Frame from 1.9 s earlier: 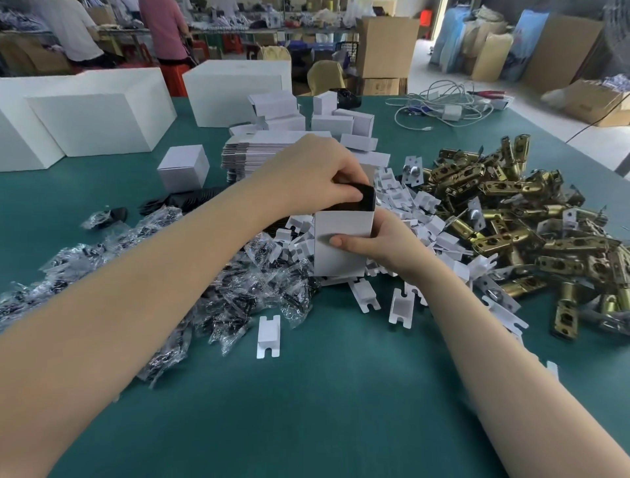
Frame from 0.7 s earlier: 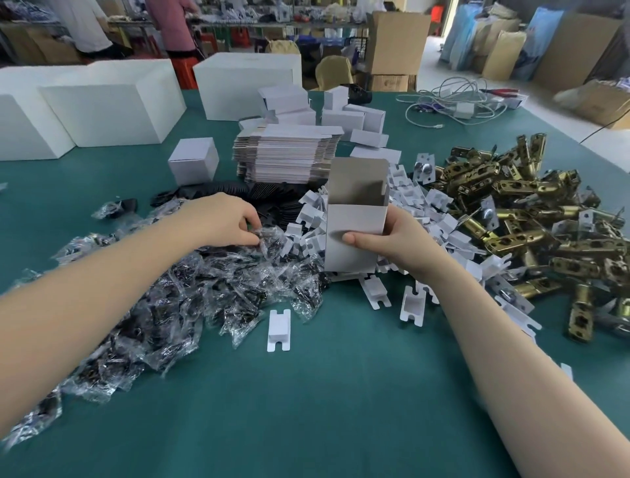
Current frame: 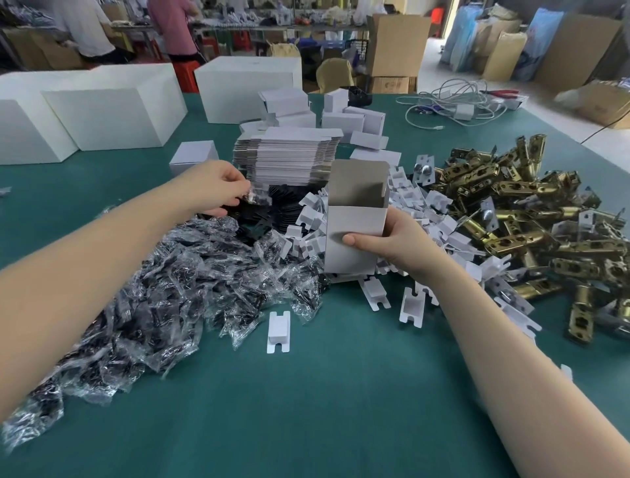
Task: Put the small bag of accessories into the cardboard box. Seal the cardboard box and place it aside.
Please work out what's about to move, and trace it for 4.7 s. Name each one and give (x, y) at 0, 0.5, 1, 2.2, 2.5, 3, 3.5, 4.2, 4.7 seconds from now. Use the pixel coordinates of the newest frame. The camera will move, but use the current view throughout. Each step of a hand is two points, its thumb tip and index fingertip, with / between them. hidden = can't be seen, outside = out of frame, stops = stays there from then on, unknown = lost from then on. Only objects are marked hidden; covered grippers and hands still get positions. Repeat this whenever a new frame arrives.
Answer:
small clear bag of accessories: (252, 204) (246, 208) (243, 207) (362, 197) hidden hidden hidden hidden hidden
left hand: (250, 180)/(249, 185) (242, 191)/(240, 194) (233, 197)/(234, 201) (365, 187)/(363, 187) (353, 195)/(344, 205) (339, 210)/(333, 180) (335, 213)/(338, 192) (330, 207)/(338, 197) (339, 217)/(339, 200)
right hand: (344, 236)/(345, 218) (346, 237)/(345, 217) (345, 238)/(345, 216) (345, 240)/(347, 216) (344, 240)/(347, 214) (348, 215)/(365, 179) (370, 210)/(370, 193) (378, 205)/(374, 198) (368, 214)/(364, 200)

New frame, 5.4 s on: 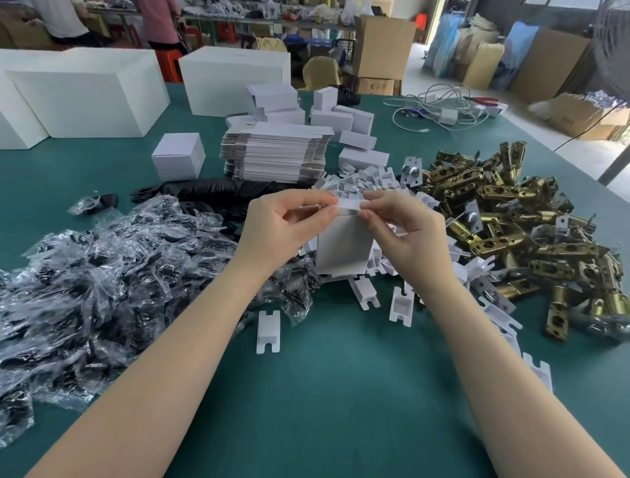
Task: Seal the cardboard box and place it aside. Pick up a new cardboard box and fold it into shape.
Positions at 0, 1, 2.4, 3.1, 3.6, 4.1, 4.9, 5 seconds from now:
white cardboard box: (344, 239) (238, 106) (168, 136) stops
white folding cardboard box: hidden hidden (294, 126) (291, 129) (326, 122) (323, 221) stops
left hand: (330, 211)/(335, 197) (216, 102)/(224, 117) (276, 96)/(280, 72) (271, 151)/(279, 137) (299, 134)/(298, 123) (299, 212)/(309, 204) (345, 241)/(304, 194) (340, 247)/(303, 195)
right hand: (364, 214)/(361, 208) (356, 229)/(361, 200) (344, 241)/(349, 213) (345, 242)/(347, 214) (349, 237)/(353, 214) (361, 240)/(350, 219) (352, 245)/(346, 223) (353, 250)/(346, 221)

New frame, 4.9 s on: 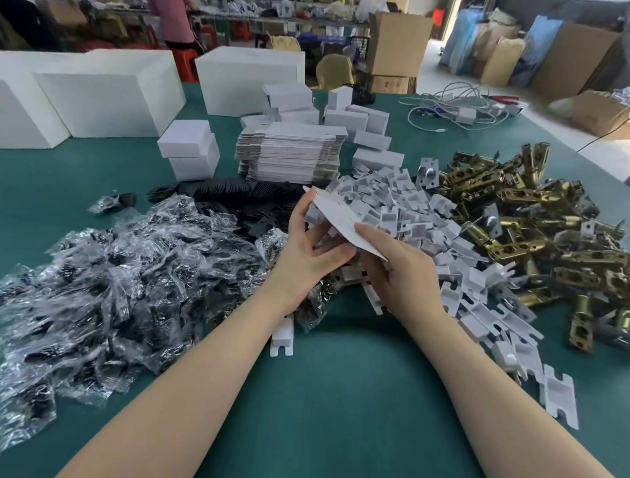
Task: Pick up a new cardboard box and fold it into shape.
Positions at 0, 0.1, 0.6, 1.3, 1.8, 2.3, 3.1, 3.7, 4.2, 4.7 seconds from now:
white folding cardboard box: (341, 223) (338, 221) (336, 226) (337, 230) (348, 228) (368, 225) (351, 222) (364, 243) (361, 246) (363, 256)
left hand: (360, 245)/(319, 196) (355, 251)/(318, 198) (349, 259)/(314, 202) (340, 235)/(315, 196) (348, 246)/(317, 193) (379, 280)/(347, 193) (322, 218)/(333, 216) (340, 240)/(344, 230) (332, 210)/(344, 216) (332, 213)/(327, 246)
right hand: (368, 249)/(361, 226) (368, 253)/(361, 224) (361, 252)/(355, 235) (363, 253)/(361, 221) (361, 260)/(372, 209) (370, 241)/(381, 210) (362, 253)/(370, 201) (380, 224)/(371, 232) (377, 222)/(369, 238) (392, 217)/(391, 248)

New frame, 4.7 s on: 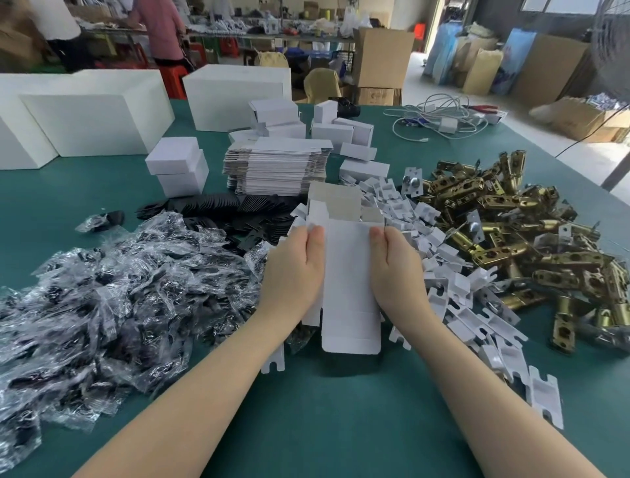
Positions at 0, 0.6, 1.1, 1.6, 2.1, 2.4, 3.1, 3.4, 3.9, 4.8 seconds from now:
white folding cardboard box: (348, 266) (354, 231) (357, 191) (340, 208) (344, 241) (341, 243) (351, 247) (350, 247) (335, 245) (330, 241)
left hand: (317, 225)/(313, 258) (305, 223)/(319, 215) (332, 185)/(333, 140) (320, 181)/(312, 135) (320, 176)/(335, 184) (321, 178)/(334, 181) (328, 182)/(338, 182) (332, 186)/(343, 186) (323, 189)/(331, 177) (313, 166)/(316, 166)
right hand: (376, 227)/(376, 257) (354, 258)/(363, 219) (363, 200)/(375, 164) (354, 181)/(370, 136) (353, 185)/(354, 200) (363, 176)/(346, 199) (357, 180)/(360, 184) (355, 181)/(360, 185) (346, 188)/(345, 177) (342, 178)/(348, 175)

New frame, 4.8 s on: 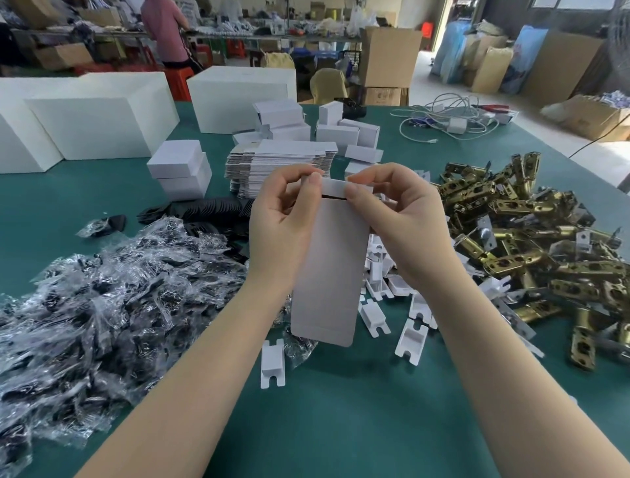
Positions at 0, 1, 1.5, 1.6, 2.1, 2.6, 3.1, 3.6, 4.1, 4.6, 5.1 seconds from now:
white folding cardboard box: (333, 251) (352, 243) (348, 237) (348, 236) (342, 240) (344, 240) (348, 241) (348, 251) (348, 251) (348, 251) (344, 254)
left hand: (315, 173)/(319, 173) (346, 204)/(342, 169) (334, 194)/(339, 178) (331, 189)/(337, 178) (323, 180)/(331, 173) (325, 169)/(333, 164) (331, 176)/(335, 167) (336, 201)/(341, 191) (333, 198)/(339, 190) (352, 208)/(342, 192) (323, 226)/(322, 191)
right hand: (346, 185)/(352, 182) (364, 188)/(371, 181) (361, 198)/(369, 187) (362, 196)/(369, 187) (356, 194)/(365, 187) (357, 195)/(367, 179) (361, 191)/(366, 177) (357, 205)/(361, 196) (366, 204)/(368, 198) (360, 203)/(371, 198) (347, 210)/(354, 207)

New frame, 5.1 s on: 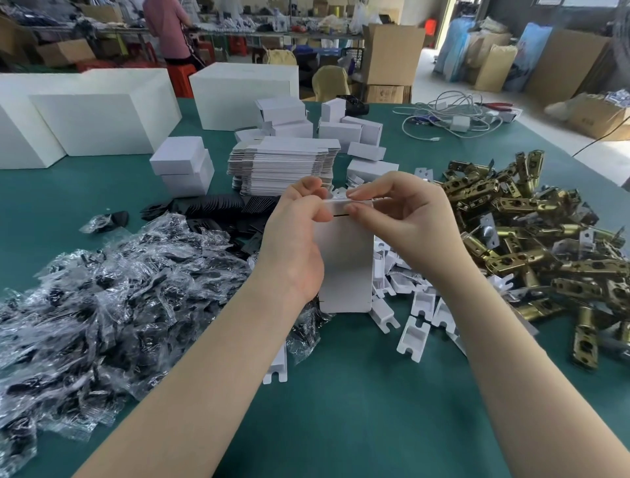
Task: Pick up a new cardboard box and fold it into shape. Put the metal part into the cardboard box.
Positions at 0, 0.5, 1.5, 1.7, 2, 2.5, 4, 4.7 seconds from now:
white folding cardboard box: (346, 251) (346, 253) (367, 245) (351, 256) (364, 224) (353, 223) (353, 263) (355, 217)
brass door latch: hidden hidden hidden hidden hidden hidden (477, 236) (456, 220)
left hand: (325, 223)/(325, 188) (322, 233)/(328, 186) (346, 194)/(348, 158) (353, 210)/(366, 164) (394, 245)/(357, 167) (370, 247)/(347, 159) (357, 277)/(342, 241) (363, 246)/(347, 207)
right hand: (350, 207)/(357, 204) (350, 212)/(355, 209) (384, 182)/(380, 177) (360, 192)/(355, 187) (362, 178)/(360, 169) (359, 180)/(350, 164) (485, 247)/(499, 251) (444, 228)/(452, 209)

